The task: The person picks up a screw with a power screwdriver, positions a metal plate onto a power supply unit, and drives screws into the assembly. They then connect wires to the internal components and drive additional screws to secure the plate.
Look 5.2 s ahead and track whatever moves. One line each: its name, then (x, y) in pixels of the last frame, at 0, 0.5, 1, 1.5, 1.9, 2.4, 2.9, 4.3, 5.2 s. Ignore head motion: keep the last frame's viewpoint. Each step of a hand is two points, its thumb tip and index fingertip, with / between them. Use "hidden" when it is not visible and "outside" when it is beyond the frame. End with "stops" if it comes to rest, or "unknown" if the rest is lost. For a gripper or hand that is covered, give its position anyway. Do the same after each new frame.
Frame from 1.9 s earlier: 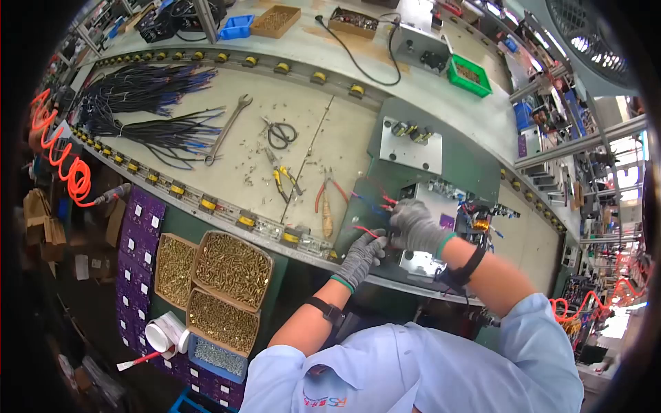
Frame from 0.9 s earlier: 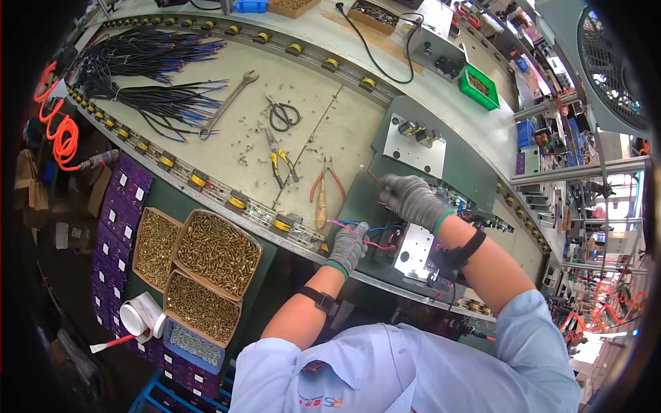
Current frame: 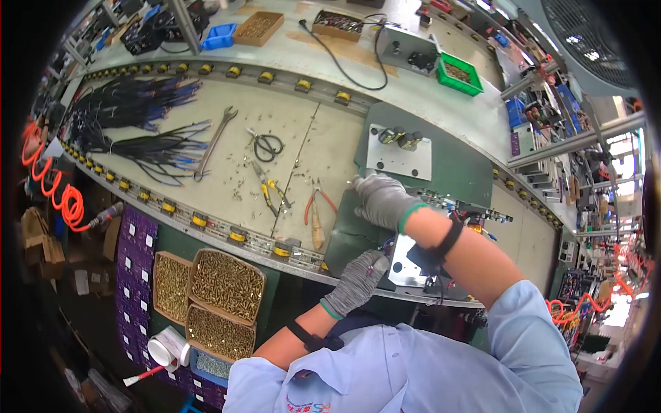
silver metal plate with purple board: (411, 256) (411, 256) (411, 256) (425, 240) (419, 242) (417, 246) (418, 243) (432, 250) (420, 243)
red and blue wire pair: (386, 251) (396, 257) (405, 263) (401, 270) (387, 250) (388, 248) (403, 267) (412, 280) (412, 280)
thin black wire: (360, 186) (350, 225) (350, 225) (350, 225) (350, 225) (350, 225) (350, 225) (389, 205) (382, 219)
left hand: (385, 262)/(383, 264) (395, 260)/(393, 259) (403, 275)/(399, 270) (389, 276)/(387, 268) (385, 271)/(386, 264) (391, 270)/(390, 269) (393, 265)/(392, 256) (414, 217)/(414, 207) (402, 216)/(401, 215)
right hand: (354, 201)/(361, 194) (399, 256)/(400, 248) (405, 268)/(404, 258) (409, 268)/(409, 263) (410, 278)/(412, 263) (410, 281)/(410, 259) (406, 275)/(409, 260) (418, 209)/(420, 201) (412, 238)/(420, 226)

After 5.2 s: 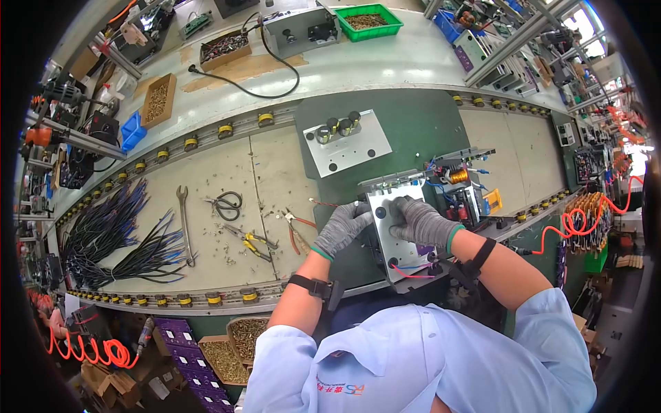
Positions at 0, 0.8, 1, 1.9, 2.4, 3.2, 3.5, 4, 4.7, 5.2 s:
red wires with white connectors: (328, 204) (328, 204) (328, 204) (352, 214) (350, 212) (357, 220) (355, 207) (358, 217) stops
thin black wire: (364, 212) (365, 207) (366, 210) (391, 217) (385, 223) (382, 218) (378, 224) hidden hidden hidden
left hand: (373, 215)/(373, 211) (382, 218)/(376, 215) (377, 220)/(371, 216) (340, 200)/(329, 207) (335, 202)/(340, 200) (371, 217)/(371, 214) (378, 225)/(373, 222) (371, 215)/(369, 214) (358, 207)/(359, 209) (363, 215)/(361, 216)
right hand: (393, 231)/(397, 213) (393, 232)/(395, 209) (393, 233)/(395, 209) (407, 228)/(411, 230) (408, 239)/(410, 234) (392, 228)/(397, 226) (389, 239)/(394, 236) (388, 242)/(393, 235) (395, 232)/(398, 224) (394, 252)/(393, 239)

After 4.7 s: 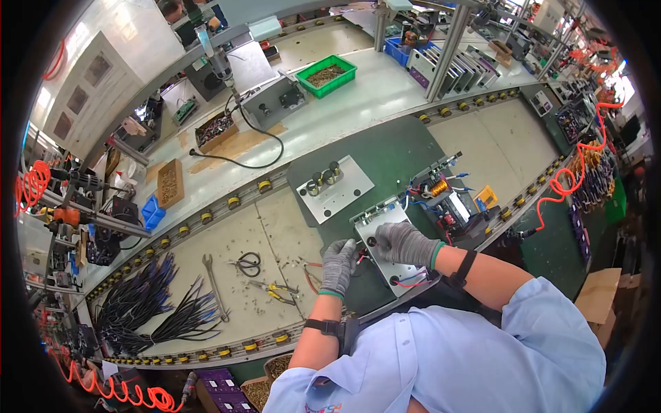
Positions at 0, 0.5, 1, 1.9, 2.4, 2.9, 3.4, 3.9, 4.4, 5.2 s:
silver metal plate with purple board: (395, 249) (394, 251) (394, 252) (404, 248) (404, 248) (403, 246) (395, 246) (376, 250) (382, 249) (382, 249)
silver metal plate with purple board: (335, 190) (335, 190) (335, 190) (335, 190) (335, 190) (335, 190) (335, 190) (335, 190) (335, 190) (318, 159)
power supply unit with wires: (390, 239) (390, 239) (390, 239) (390, 239) (390, 239) (392, 238) (389, 238) (371, 242) (380, 242) (380, 242)
red wires with white connectors: (360, 255) (360, 252) (364, 250) (368, 243) (370, 241) (352, 246) stops
left hand: (350, 240)/(352, 241) (357, 245)/(357, 247) (362, 239)/(359, 242) (370, 240)/(365, 249) (407, 273)/(392, 262) (399, 263)/(380, 250) (370, 245)/(369, 254) (327, 250)/(334, 254) (311, 228)/(306, 232) (313, 172)/(305, 162)
right hand: (382, 252)/(383, 245) (389, 269)/(386, 258) (389, 269)/(382, 260) (391, 253)/(380, 238) (385, 232)/(382, 233) (398, 253)/(392, 249) (429, 278)/(420, 274) (413, 280)/(406, 282) (466, 295)/(454, 293) (393, 280)/(391, 275)

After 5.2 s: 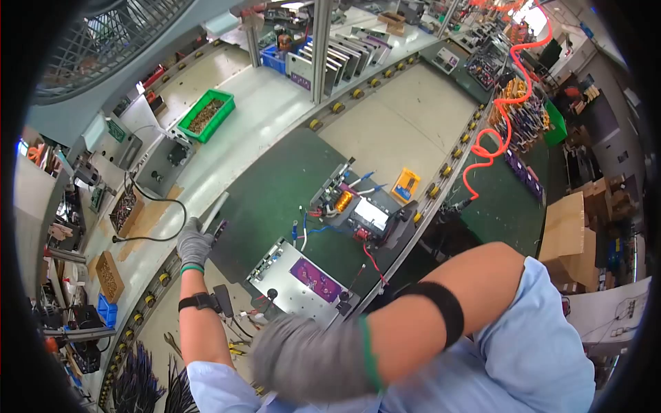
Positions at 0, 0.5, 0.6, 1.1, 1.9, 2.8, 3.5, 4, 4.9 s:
silver metal plate with purple board: (212, 217) (233, 234) (273, 222) (311, 276) (312, 282) (341, 224) (362, 210) (369, 207) (373, 216)
power supply unit with wires: (359, 211) (360, 210) (359, 211) (363, 215) (361, 223) (412, 192) stops
red and blue wire pair: (373, 260) (373, 260) (373, 260) (373, 260) (373, 260) hidden hidden (354, 258) (344, 264)
left hand: (208, 236)/(199, 228) (235, 248)/(220, 256) (285, 229)/(266, 246) (338, 288)/(318, 298) (327, 310)/(316, 313) (335, 236)/(329, 228) (358, 212)/(345, 215) (371, 231)/(362, 228) (325, 227)/(310, 218)
right hand: (291, 353)/(288, 348) (400, 228)/(398, 228) (399, 229)/(395, 229) (375, 253)/(360, 246) (389, 239)/(379, 240) (408, 214)/(400, 215) (417, 207)/(396, 212) (426, 210)/(426, 205) (373, 175)/(364, 182)

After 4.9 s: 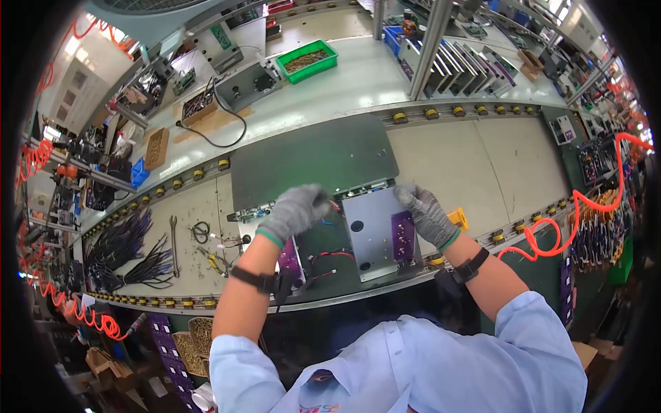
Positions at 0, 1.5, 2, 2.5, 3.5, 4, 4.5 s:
red and blue wire pair: (330, 255) (330, 255) (330, 255) (330, 255) (330, 255) (330, 255) (340, 228)
left hand: (327, 213)/(323, 196) (368, 183)/(362, 183) (353, 267)/(344, 268) (363, 265)/(350, 274) (444, 347)/(434, 339) (339, 255)/(345, 259) (341, 210)/(338, 214)
right hand: (399, 193)/(392, 194) (381, 198)/(380, 199) (409, 258)/(408, 254) (407, 252)/(410, 249) (392, 278)/(387, 276) stops

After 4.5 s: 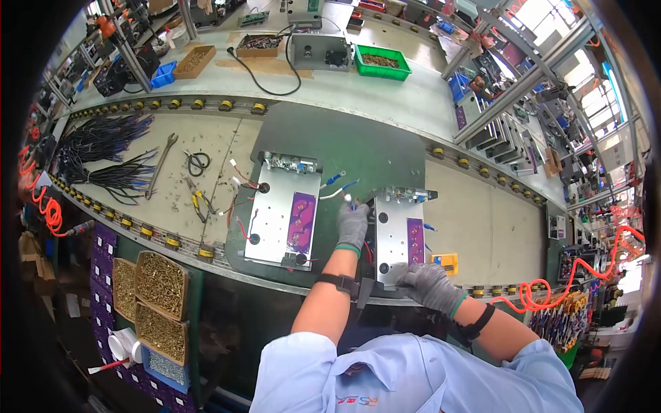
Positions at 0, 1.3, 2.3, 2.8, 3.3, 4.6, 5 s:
red and blue wire pair: (360, 222) (340, 249) (347, 239) (337, 259) (338, 265) (365, 268) (370, 266)
red wires with white connectors: (351, 202) (350, 218) (356, 218) stops
left hand: (365, 206)/(360, 209) (347, 251)/(345, 252) (353, 231)/(356, 235) (347, 256)/(355, 258) (344, 255)/(353, 267) (360, 273)/(355, 267) (367, 275)/(367, 272)
right hand: (400, 292)/(401, 285) (345, 261)/(354, 253) (366, 237)/(370, 236) (357, 225)/(355, 222) (367, 261)/(365, 249) (393, 268)/(396, 255) (392, 278)/(395, 258)

